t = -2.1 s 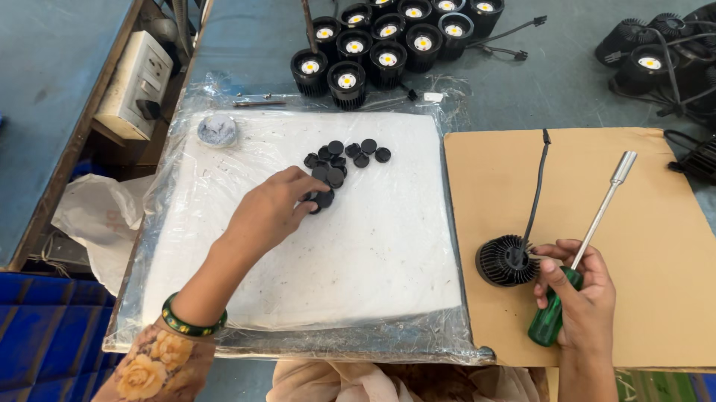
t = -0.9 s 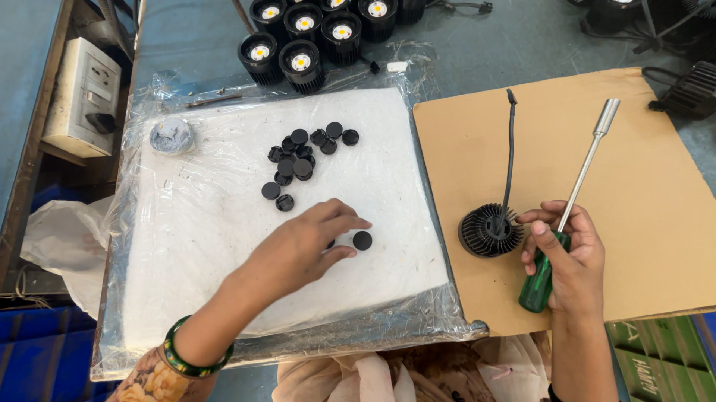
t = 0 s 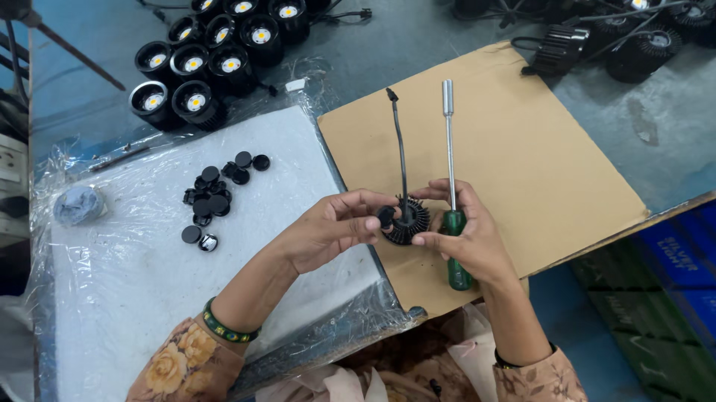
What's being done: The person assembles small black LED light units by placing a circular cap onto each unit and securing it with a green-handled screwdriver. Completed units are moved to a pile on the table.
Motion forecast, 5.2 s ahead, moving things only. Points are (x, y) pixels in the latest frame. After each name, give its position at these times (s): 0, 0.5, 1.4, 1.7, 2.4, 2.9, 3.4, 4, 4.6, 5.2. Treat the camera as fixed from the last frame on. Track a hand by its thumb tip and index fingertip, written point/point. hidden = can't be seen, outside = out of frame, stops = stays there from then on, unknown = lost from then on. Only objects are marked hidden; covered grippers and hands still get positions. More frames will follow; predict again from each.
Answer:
green-handled screwdriver: (453, 195) (447, 196) (445, 196) (448, 196) (445, 198) (592, 205) (552, 206) (594, 227) (529, 209) (496, 263)
black circular cap: (386, 216) (398, 217) (403, 217) (407, 220) (415, 220) stops
left hand: (374, 221)/(391, 204) (395, 234)/(403, 207) (402, 235)/(409, 211) (403, 235)/(409, 212) (406, 234)/(407, 209) (412, 232)/(416, 216) (413, 233)/(417, 215) (414, 232)/(417, 216) (413, 229)/(416, 213) (406, 243)/(407, 183)
right hand: (416, 241)/(432, 183) (411, 241)/(429, 186) (408, 244)/(425, 188) (419, 228)/(429, 188) (422, 224)/(431, 195) (583, 174)/(552, 182) (553, 198)/(509, 230) (699, 221)/(588, 244) (516, 184)/(489, 220) (483, 266)/(482, 292)

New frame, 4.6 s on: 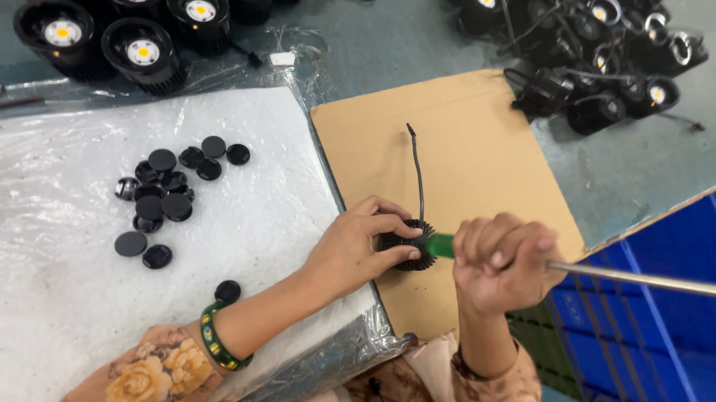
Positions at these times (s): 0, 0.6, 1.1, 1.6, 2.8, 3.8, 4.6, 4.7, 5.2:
green-handled screwdriver: (559, 266) (474, 287) (491, 220) (550, 263) (562, 212) (474, 192) (465, 191) (465, 192) (506, 201)
black LED light unit: (409, 245) (410, 245) (419, 250) (419, 250) (416, 251) (317, 100) (315, 2) stops
left hand: (417, 256)/(417, 238) (405, 268)/(409, 203) (409, 282)/(423, 220) (420, 276)/(422, 220) (417, 282)/(419, 221) (329, 109)/(315, 32) (297, 26)/outside (331, 28)/outside (540, 121)/(546, 59)
right hand: (556, 242)/(508, 263) (463, 289)/(457, 313) (482, 229)/(466, 255) (528, 239)/(497, 263) (534, 201)/(502, 228) (460, 195)/(458, 174) (449, 196)/(445, 177) (449, 195)/(445, 175) (487, 197)/(484, 208)

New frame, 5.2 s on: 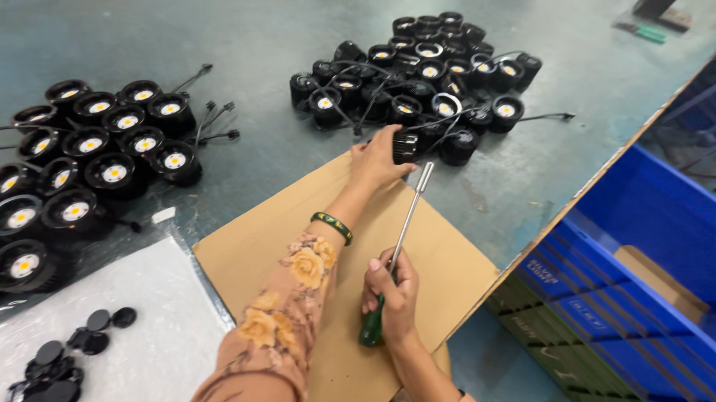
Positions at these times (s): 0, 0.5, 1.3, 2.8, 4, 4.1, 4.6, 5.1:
green-handled screwdriver: (396, 257) (399, 253) (386, 254) (387, 256) (361, 268) (364, 266) (365, 264) (365, 258)
black LED light unit: (403, 146) (326, 162) (313, 280) (317, 280) (333, 302) (334, 302) (332, 288) (327, 288)
left hand: (419, 168)/(398, 122) (310, 139)/(333, 154) (295, 318)/(288, 282) (312, 249)/(313, 254) (326, 264)/(328, 270) (323, 257)/(325, 266) (326, 240)/(327, 243) (174, 284)/(177, 265)
right hand: (374, 261)/(382, 271) (378, 250)/(386, 262) (363, 261)/(368, 258) (359, 268)/(369, 258) (342, 293)/(349, 273) (347, 285)/(353, 268) (349, 307)/(348, 267) (350, 297)/(350, 263)

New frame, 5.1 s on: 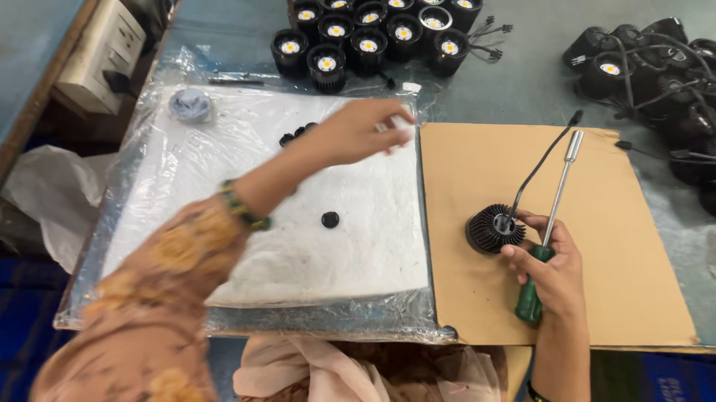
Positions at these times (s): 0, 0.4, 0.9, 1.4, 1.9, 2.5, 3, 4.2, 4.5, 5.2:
green-handled screwdriver: (549, 229) (551, 232) (554, 235) (555, 234) (553, 234) (553, 236) (541, 237) (531, 238) stops
black LED light unit: (493, 229) (496, 231) (499, 233) (499, 232) (496, 232) (496, 233) (482, 238) stops
black circular cap: (330, 220) (333, 216) (333, 211) (347, 210) (349, 209) (352, 210) (431, 228) (520, 230) (516, 231) (504, 231)
left hand: (408, 137)/(412, 127) (332, 237)/(346, 217) (335, 226)/(328, 214) (351, 231)/(362, 206) (365, 222)/(361, 210) (345, 226)/(365, 209) (411, 241)/(425, 225) (484, 247)/(500, 233) (479, 245)/(498, 233) (476, 251)/(494, 232)
right hand: (508, 250)/(528, 224) (509, 253)/(530, 225) (513, 254)/(533, 228) (515, 254)/(535, 230) (512, 254)/(531, 229) (510, 258)/(532, 230) (490, 262)/(516, 232) (480, 264)/(508, 232) (480, 263)/(509, 232) (504, 246)/(513, 236)

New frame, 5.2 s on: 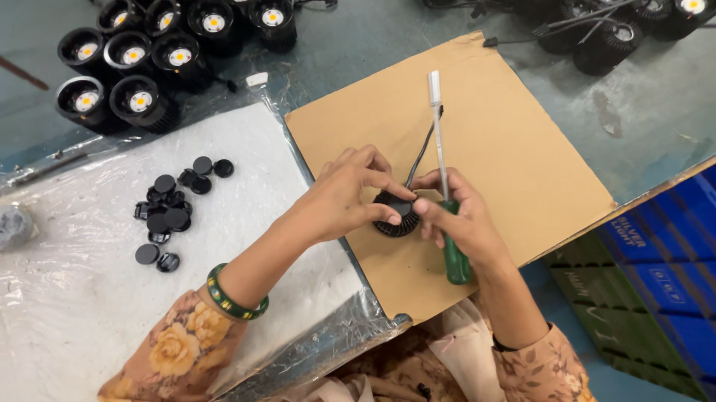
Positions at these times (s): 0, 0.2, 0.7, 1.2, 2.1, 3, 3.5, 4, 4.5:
green-handled screwdriver: (445, 185) (437, 188) (630, 189) (587, 230) (596, 227) (463, 212) (540, 195) (513, 191) (524, 156)
black circular cap: (399, 205) (402, 204) (404, 208) (407, 209) (408, 208) (408, 216) (419, 205) stops
left hand: (394, 224)/(404, 197) (401, 221)/(408, 194) (401, 219)/(405, 197) (404, 224)/(406, 204) (405, 223)/(406, 203) (410, 257)/(405, 188) (408, 241)/(404, 182) (407, 237)/(402, 180) (410, 243)/(404, 178)
right hand: (419, 204)/(426, 187) (408, 209)/(419, 188) outside/(650, 161) (657, 233)/(532, 206) (672, 224)/(566, 234) (460, 222)/(451, 240) (549, 163)/(537, 199) (477, 171)/(471, 209) (500, 142)/(490, 174)

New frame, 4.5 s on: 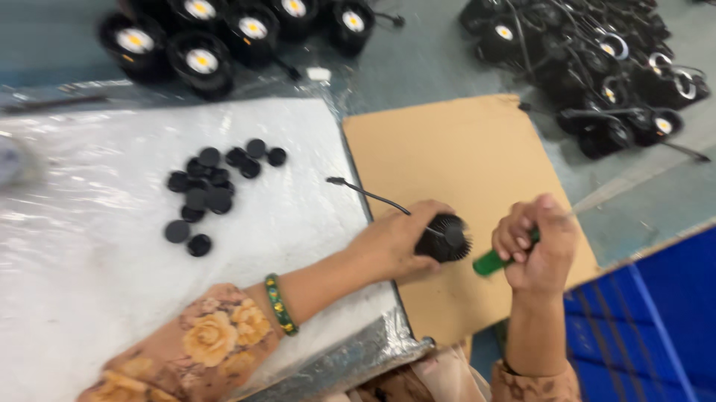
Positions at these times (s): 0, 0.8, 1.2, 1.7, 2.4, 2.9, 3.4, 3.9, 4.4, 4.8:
green-handled screwdriver: (565, 217) (476, 201) (475, 199) (549, 219) (507, 223) (501, 218) (513, 209) (513, 204) (519, 207) (526, 210)
black LED light unit: (442, 238) (343, 92) (291, 40) (303, 47) stops
black LED light unit: hidden (491, 8) (491, 8) (491, 8) (497, 5) (475, 29) (412, 72) (383, 80) (422, 178) (451, 237)
black LED light unit: (499, 39) (499, 39) (499, 39) (499, 39) (499, 39) (488, 52) (433, 75) (412, 97) (415, 69) (415, 69)
left hand: (438, 270)/(447, 209) (345, 138)/(349, 58) (318, 68)/outside (387, 93)/(385, 71) (482, 59)/outside (479, 81)/(485, 31) (429, 106)/(411, 55) (377, 104)/(387, 53) (399, 199)/(421, 147) (413, 258)/(460, 204)
right hand: (547, 199)/(528, 224) (461, 210)/(452, 197) (458, 207)/(450, 194) (529, 212)/(522, 204) (494, 212)/(486, 205) (485, 208)/(480, 202) (499, 199)/(495, 192) (500, 194)/(496, 187) (504, 196)/(501, 190) (510, 199)/(507, 194)

